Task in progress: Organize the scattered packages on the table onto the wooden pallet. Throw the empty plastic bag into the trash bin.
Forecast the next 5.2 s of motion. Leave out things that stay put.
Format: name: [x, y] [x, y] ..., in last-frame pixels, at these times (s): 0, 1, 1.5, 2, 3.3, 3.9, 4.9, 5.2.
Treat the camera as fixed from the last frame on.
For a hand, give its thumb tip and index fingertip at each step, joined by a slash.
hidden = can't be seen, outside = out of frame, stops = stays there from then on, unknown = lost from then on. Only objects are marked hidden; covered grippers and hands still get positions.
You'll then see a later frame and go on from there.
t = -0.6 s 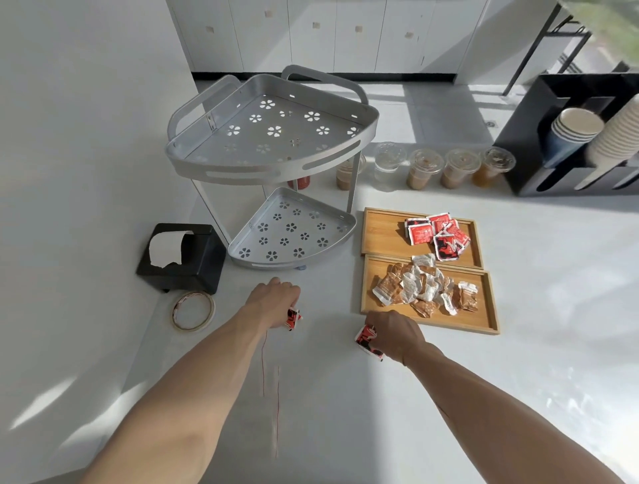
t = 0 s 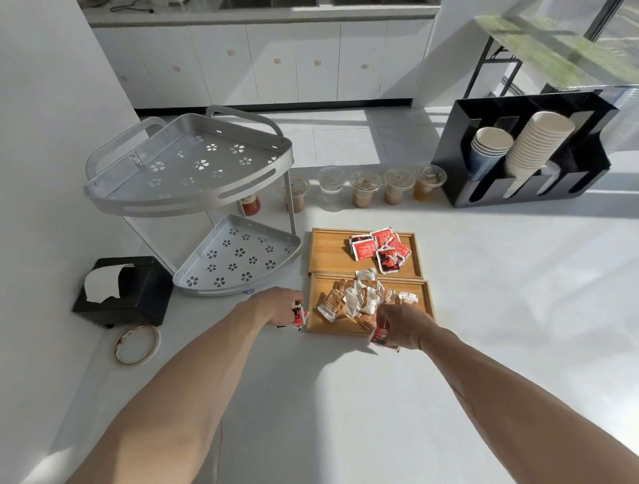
red and black packet: [298, 315] [332, 256] [337, 256] [331, 257] stops
red and black packet: [382, 334] [358, 256] stops
clear plastic zip bag: [175, 396] [175, 396] [175, 396] [175, 396] [175, 396] [175, 402] [212, 373] [237, 360]
left hand: [289, 310]/[299, 306] [330, 251]/[333, 243] [333, 250]/[331, 239] [325, 284]/[317, 271] [101, 462]/[86, 441] [115, 472]/[86, 460] [110, 454]/[116, 449] [121, 477]/[119, 476]
right hand: [391, 336]/[382, 322] [358, 248]/[352, 246] [359, 250]/[359, 243] [359, 272]/[363, 268] [192, 373]/[203, 350] [179, 389]/[178, 355] [232, 333]/[225, 337] [249, 333]/[245, 334]

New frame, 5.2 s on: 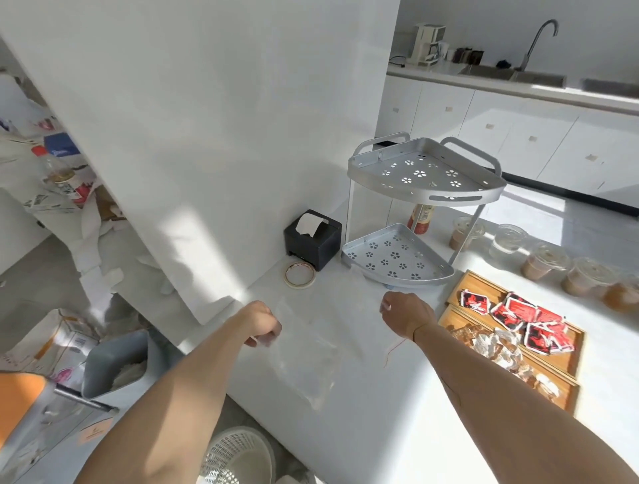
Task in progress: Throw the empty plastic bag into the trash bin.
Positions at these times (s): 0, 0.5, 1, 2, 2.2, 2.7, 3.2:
clear plastic zip bag: [300, 359] [235, 402] [78, 480] outside outside outside outside
clear plastic zip bag: [361, 324] [307, 334] [174, 409] [210, 470] [226, 472] [243, 474] [242, 469]
left hand: [274, 335]/[274, 334] [210, 377]/[206, 371] [54, 469]/[43, 465] outside outside outside outside
right hand: [390, 306]/[383, 307] [327, 324]/[330, 324] [194, 390]/[200, 387] [234, 458]/[228, 446] [248, 468]/[242, 453] [254, 469]/[253, 461] [250, 477]/[252, 471]

